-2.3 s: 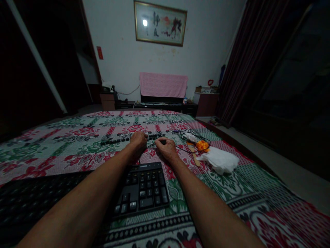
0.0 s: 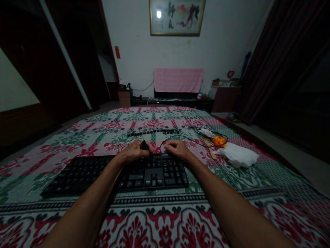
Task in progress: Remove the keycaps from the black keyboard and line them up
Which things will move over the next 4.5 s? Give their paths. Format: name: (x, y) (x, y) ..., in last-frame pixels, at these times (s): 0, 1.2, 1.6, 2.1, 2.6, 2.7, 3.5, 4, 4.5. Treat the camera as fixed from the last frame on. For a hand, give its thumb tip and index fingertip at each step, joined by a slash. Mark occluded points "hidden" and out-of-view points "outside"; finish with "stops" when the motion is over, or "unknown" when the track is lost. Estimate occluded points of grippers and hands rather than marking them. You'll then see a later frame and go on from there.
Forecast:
wire keycap puller with black handle: (146, 147) (152, 148) (153, 148) (154, 147) (154, 145) (153, 145) (141, 142) (138, 140) (138, 138)
black keycap: hidden hidden hidden hidden hidden hidden (146, 153) (159, 138) (163, 132)
left hand: (149, 156)/(151, 153) (153, 158)/(157, 157) (157, 157)/(159, 157) (159, 148)/(158, 153) (161, 140)/(159, 148) (160, 140)/(158, 147) (147, 138)/(145, 142) (143, 135)/(142, 139) (143, 136)/(142, 139)
right hand: (166, 146)/(164, 150) (166, 145)/(165, 148) (166, 145)/(165, 148) (165, 148)/(164, 152) (162, 153)/(165, 158) (162, 152)/(165, 158) (148, 167)/(147, 165) (159, 138)/(158, 140) (163, 134)/(163, 137)

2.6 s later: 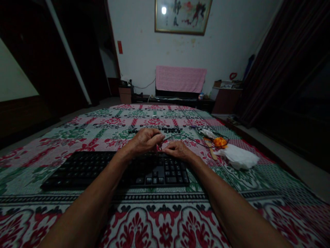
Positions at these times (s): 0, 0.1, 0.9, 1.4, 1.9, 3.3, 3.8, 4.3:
wire keycap puller with black handle: (157, 143) (155, 143) (143, 139) (140, 137) (140, 135) (143, 138) (137, 140) (137, 140)
black keycap: hidden hidden (147, 151) (161, 136) (164, 131) hidden hidden hidden
left hand: (164, 138)/(162, 146) (164, 138)/(161, 145) (149, 135)/(147, 139) (145, 133)/(144, 136) (145, 133)/(144, 136) (149, 138)/(147, 137) (147, 143)/(144, 141) (146, 142)/(143, 141)
right hand: (163, 151)/(166, 156) (163, 151)/(166, 156) (149, 165)/(148, 163) (160, 136)/(159, 138) (165, 133)/(164, 135) (172, 134)/(171, 135) (171, 150)/(170, 150) (176, 158)/(168, 154)

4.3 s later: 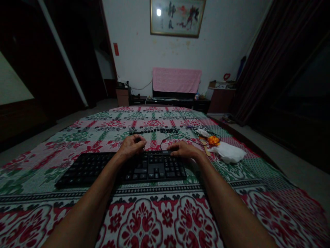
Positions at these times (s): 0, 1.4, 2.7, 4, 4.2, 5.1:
wire keycap puller with black handle: (139, 141) (154, 141) (162, 141) (161, 142) (156, 141) (163, 144)
left hand: (147, 142)/(144, 142) (161, 144)/(160, 144) (167, 144)/(163, 147) (163, 143)/(162, 144) (159, 143)/(159, 145) (163, 142)/(161, 145)

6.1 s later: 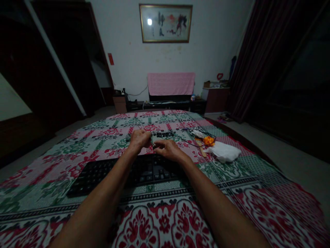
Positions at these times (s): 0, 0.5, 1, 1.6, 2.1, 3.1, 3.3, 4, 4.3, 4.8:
wire keycap puller with black handle: (150, 138) (147, 140) (141, 139) (129, 138) (130, 137) (131, 137) (131, 137) (134, 141) (139, 145) (139, 149)
black keycap: (154, 146) (153, 146) (156, 145) (157, 135) (156, 137) (153, 134) (153, 134) hidden hidden hidden
left hand: (149, 136)/(149, 137) (147, 139)/(146, 139) (145, 137)/(145, 137) (132, 135)/(132, 136) (132, 136)/(133, 137) (134, 136)/(135, 137) (134, 137)/(136, 137) (136, 139)/(137, 140) (140, 143)/(141, 143) (141, 150)/(141, 149)
right hand: (155, 149)/(152, 145) (154, 151)/(151, 147) (157, 147)/(153, 144) (157, 136)/(157, 135) (158, 138)/(155, 135) (156, 136)/(154, 136) (156, 136)/(154, 136) (162, 137)/(161, 138) (164, 143)/(166, 147) (163, 150)/(167, 155)

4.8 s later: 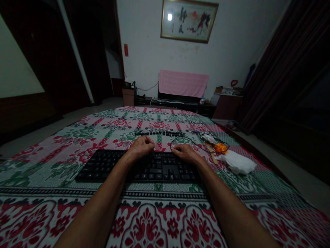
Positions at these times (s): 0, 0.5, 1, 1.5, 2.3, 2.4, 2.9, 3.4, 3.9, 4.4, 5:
wire keycap puller with black handle: (151, 145) (154, 146) (156, 146) (150, 146) (150, 147) (150, 147) (153, 143) (151, 144) (155, 147) (159, 147) (163, 150)
left hand: (153, 146)/(153, 145) (156, 151)/(158, 148) (158, 151)/(159, 149) (157, 150)/(156, 146) (155, 154)/(154, 149) (155, 154)/(155, 150) (160, 147)/(159, 144) (159, 147)/(156, 145) (162, 152)/(160, 150) (163, 151)/(162, 151) (165, 154)/(165, 153)

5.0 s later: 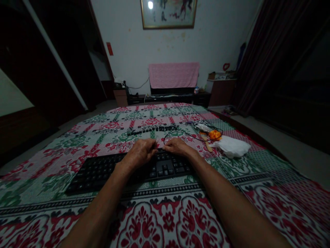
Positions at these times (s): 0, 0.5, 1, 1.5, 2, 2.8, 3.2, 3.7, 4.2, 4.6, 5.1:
wire keycap puller with black handle: (154, 147) (143, 142) (145, 138) (143, 138) (139, 137) (137, 135) (133, 137) stops
black keycap: hidden (148, 150) (153, 146) (152, 145) (147, 143) (148, 140) (149, 141) (154, 140) (153, 140) (155, 129) (154, 130)
left hand: (156, 150)/(156, 149) (151, 140)/(147, 140) (151, 137)/(147, 135) (149, 138)/(148, 136) (145, 136)/(143, 134) (140, 135)/(142, 133) (137, 138)/(140, 136) (134, 135)/(136, 133) stops
right hand: (165, 148)/(168, 152) (165, 148)/(168, 152) (157, 149)/(153, 145) (157, 147)/(155, 148) (153, 143)/(152, 145) (152, 141)/(153, 143) (154, 142)/(155, 143) (159, 138)/(158, 137) (157, 141)/(158, 142) (157, 132)/(155, 131) (157, 131)/(155, 131)

